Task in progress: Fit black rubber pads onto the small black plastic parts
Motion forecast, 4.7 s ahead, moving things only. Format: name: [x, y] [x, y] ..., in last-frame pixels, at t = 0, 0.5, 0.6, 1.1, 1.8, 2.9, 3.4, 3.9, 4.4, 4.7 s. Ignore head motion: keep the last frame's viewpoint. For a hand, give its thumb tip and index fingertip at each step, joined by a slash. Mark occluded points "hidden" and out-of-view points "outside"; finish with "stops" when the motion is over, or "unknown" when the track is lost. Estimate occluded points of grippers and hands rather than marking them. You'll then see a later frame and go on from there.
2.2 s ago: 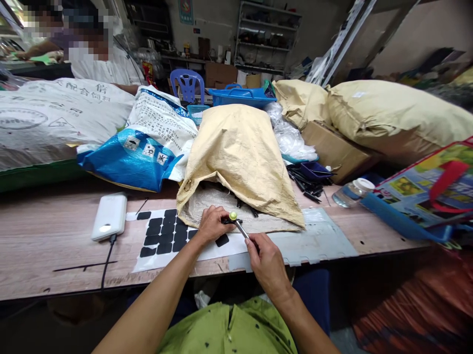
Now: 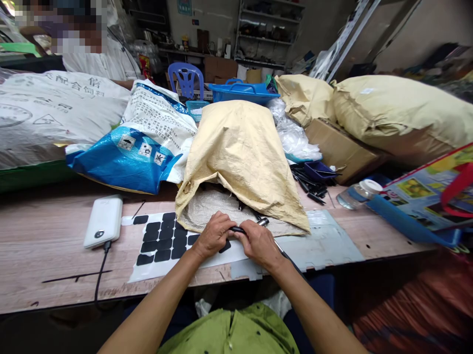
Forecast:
small black plastic part: [236, 229] [234, 228] [235, 229] [237, 233] [235, 237] [238, 236] [237, 236] [239, 238] [238, 235] [237, 235]
left hand: [231, 229]/[238, 229] [233, 229]/[238, 226] [234, 231]/[238, 227] [237, 236]/[239, 231] [235, 236]/[238, 237] [234, 234]/[240, 236] [237, 236]/[241, 234] [238, 237]/[239, 238] stops
right hand: [239, 232]/[240, 234] [242, 239]/[242, 227] [242, 239]/[242, 227] [240, 237]/[239, 231] [239, 238]/[239, 244] [236, 240]/[240, 240] [236, 239]/[239, 237] [238, 238]/[241, 244] [237, 239]/[240, 237] [237, 240]/[240, 236]

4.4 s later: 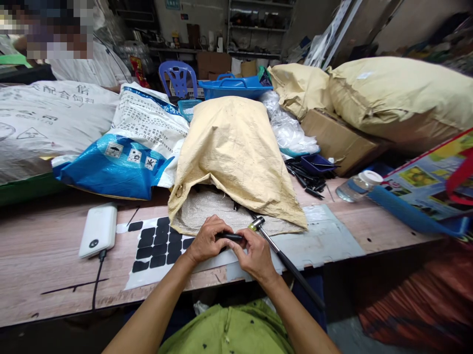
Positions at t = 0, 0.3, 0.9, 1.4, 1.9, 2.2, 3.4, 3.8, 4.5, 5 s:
small mallet with yellow tip and black handle: [284, 258] [284, 258] [284, 258] [284, 258] [270, 246] [271, 246] [280, 238] [259, 240] [239, 239] [261, 241]
left hand: [234, 240]/[233, 236] [235, 240]/[233, 236] [231, 234]/[234, 236] [234, 245]/[236, 240] [237, 311]/[239, 309] [236, 313]/[239, 304] [229, 227]/[227, 222] stops
right hand: [231, 241]/[234, 238] [231, 242]/[234, 237] [237, 239]/[237, 240] [246, 243]/[245, 237] [265, 243]/[265, 238] [268, 243]/[266, 239] [277, 236]/[274, 235] [259, 237]/[251, 226] [245, 236]/[237, 225] [264, 237]/[258, 231]

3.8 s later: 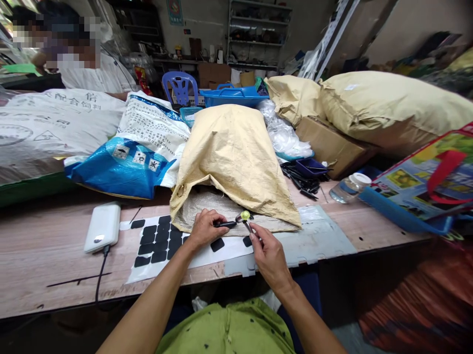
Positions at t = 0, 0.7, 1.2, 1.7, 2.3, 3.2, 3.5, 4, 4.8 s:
small mallet with yellow tip and black handle: [254, 234] [238, 233] [257, 235] [277, 251] stops
right hand: [255, 233]/[248, 223] [242, 232]/[235, 222] [260, 234]/[255, 229] [230, 232]/[231, 225] [226, 231]/[231, 234] [232, 232]/[236, 237] [229, 236]/[232, 232] [229, 233]/[235, 230] [227, 226]/[230, 230]

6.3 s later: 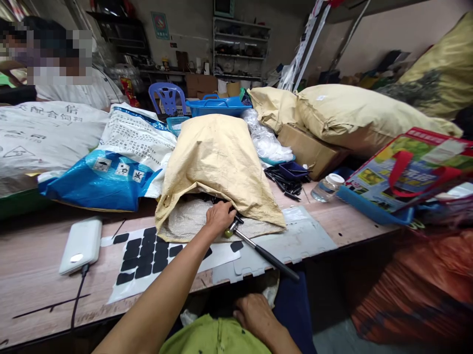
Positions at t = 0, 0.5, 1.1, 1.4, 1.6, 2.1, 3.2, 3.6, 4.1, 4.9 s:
small mallet with yellow tip and black handle: [264, 253] [264, 253] [255, 248] [251, 242] [250, 242] [235, 241] [266, 258] stops
small black plastic part: [235, 212] [214, 223] [207, 223] [218, 228] [218, 229] [217, 229] [225, 238] [226, 244] [224, 245] [223, 248]
left hand: [234, 211]/[232, 210] [210, 222]/[206, 225] [210, 225]/[212, 212] [219, 231]/[222, 220] [220, 232]/[220, 227] [220, 232]/[220, 230] [224, 239]/[227, 238] [225, 245]/[228, 244] [224, 244]/[222, 250] [226, 252]/[225, 249]
right hand: [238, 314]/[240, 315] [237, 308]/[231, 304] [255, 250]/[252, 240] [255, 246]/[252, 244] [254, 245]/[249, 242] [244, 247]/[236, 234] [238, 247]/[235, 234] [226, 250]/[230, 249] [224, 249]/[229, 254] [226, 258]/[227, 252]

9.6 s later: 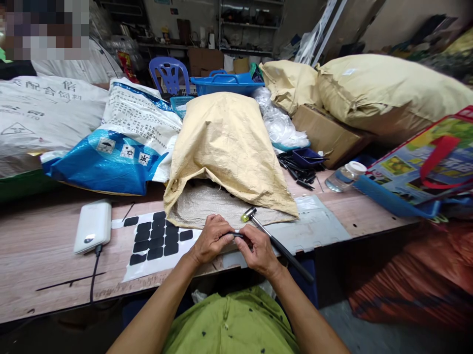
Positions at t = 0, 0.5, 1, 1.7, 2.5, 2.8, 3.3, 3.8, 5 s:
small mallet with yellow tip and black handle: [278, 245] [278, 245] [278, 245] [278, 245] [278, 245] [278, 245] [278, 245] [278, 245] [264, 231]
left hand: [235, 235]/[235, 238] [234, 236]/[231, 242] [236, 236]/[234, 233] [233, 238]/[235, 235] [230, 292]/[227, 288] [230, 292]/[226, 279] [208, 197]/[202, 196] unknown
right hand: [237, 239]/[239, 242] [237, 238]/[241, 248] [235, 241]/[237, 236] [237, 236]/[238, 242] [241, 240]/[241, 243] [241, 240]/[241, 244] [241, 241]/[243, 246] [242, 239]/[244, 245] [261, 230]/[261, 223]

